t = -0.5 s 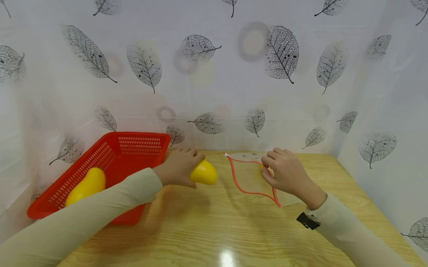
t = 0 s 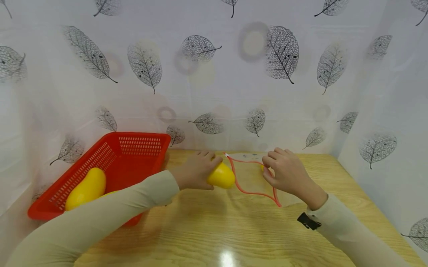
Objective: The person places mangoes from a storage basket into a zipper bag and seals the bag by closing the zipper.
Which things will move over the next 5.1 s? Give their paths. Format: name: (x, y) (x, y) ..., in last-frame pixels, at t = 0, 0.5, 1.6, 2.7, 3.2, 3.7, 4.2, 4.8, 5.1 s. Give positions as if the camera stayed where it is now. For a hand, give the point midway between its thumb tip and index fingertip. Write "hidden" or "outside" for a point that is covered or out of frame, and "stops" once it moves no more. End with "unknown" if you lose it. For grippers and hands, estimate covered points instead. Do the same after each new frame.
yellow mango: (220, 175) (235, 177) (250, 183) (256, 184) (257, 180) (260, 182) (260, 186) (254, 192) (254, 190)
left hand: (218, 177) (233, 177) (248, 182) (257, 185) (257, 180) (258, 182) (259, 187) (249, 196) (247, 187)

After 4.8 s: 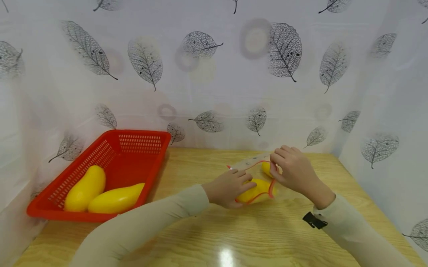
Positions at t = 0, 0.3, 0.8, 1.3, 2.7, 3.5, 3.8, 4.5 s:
yellow mango: (255, 191) (255, 189) (258, 188) (264, 182) (272, 177) (268, 183) (269, 186) (264, 184)
clear zipper bag with red rim: (263, 178) (262, 178) (262, 178) (265, 177) (275, 164) (276, 163) (271, 167) (266, 172)
left hand: (250, 195) (248, 186) (239, 173) (237, 156) (245, 130) (246, 129) (245, 132) (239, 137)
right hand: (274, 165) (273, 164) (276, 165) (282, 163) (306, 146) (302, 148) (292, 141) (278, 148)

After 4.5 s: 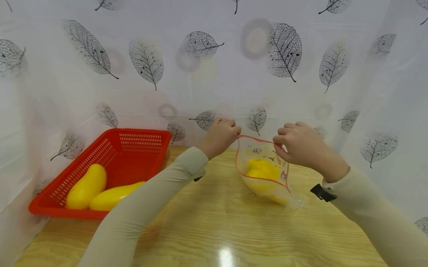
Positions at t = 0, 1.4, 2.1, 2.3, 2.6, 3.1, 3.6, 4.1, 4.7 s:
yellow mango: (116, 197) (116, 197) (116, 197) (116, 197) (116, 197) (119, 196) (120, 196) (127, 188) (134, 178)
left hand: (239, 136) (191, 162) (140, 172) (136, 181) (134, 190) (127, 197) (122, 198) (129, 188) (137, 179)
right hand: (278, 147) (270, 144) (277, 144) (279, 142) (282, 141) (289, 137) stops

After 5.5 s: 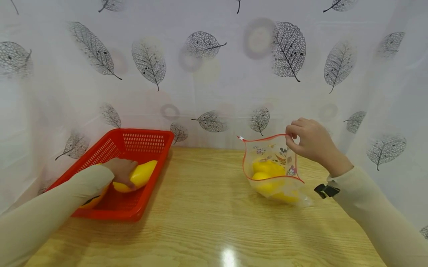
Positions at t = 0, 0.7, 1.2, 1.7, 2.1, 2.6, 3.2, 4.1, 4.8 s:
left hand: (136, 178) (139, 177) (142, 175) (143, 170) (144, 172) (143, 175) stops

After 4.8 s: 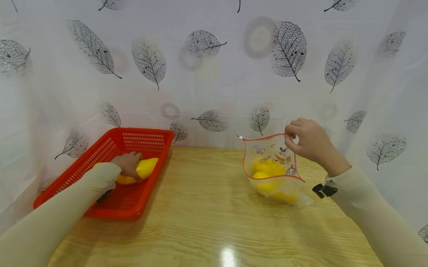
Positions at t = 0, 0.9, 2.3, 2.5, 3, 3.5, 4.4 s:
yellow mango: (137, 171) (133, 163) (140, 146) (145, 145) (157, 147) (169, 151) (189, 156)
left hand: (141, 172) (136, 164) (138, 147) (143, 147) (154, 148) (166, 152) (186, 158)

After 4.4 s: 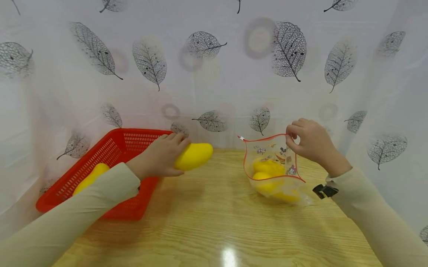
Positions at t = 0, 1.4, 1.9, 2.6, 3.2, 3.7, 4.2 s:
yellow mango: (190, 156) (230, 153) (237, 150) (258, 157) (266, 168) (269, 175) (270, 173)
left hand: (187, 158) (226, 153) (232, 151) (253, 157) (263, 167) (268, 177) (264, 180)

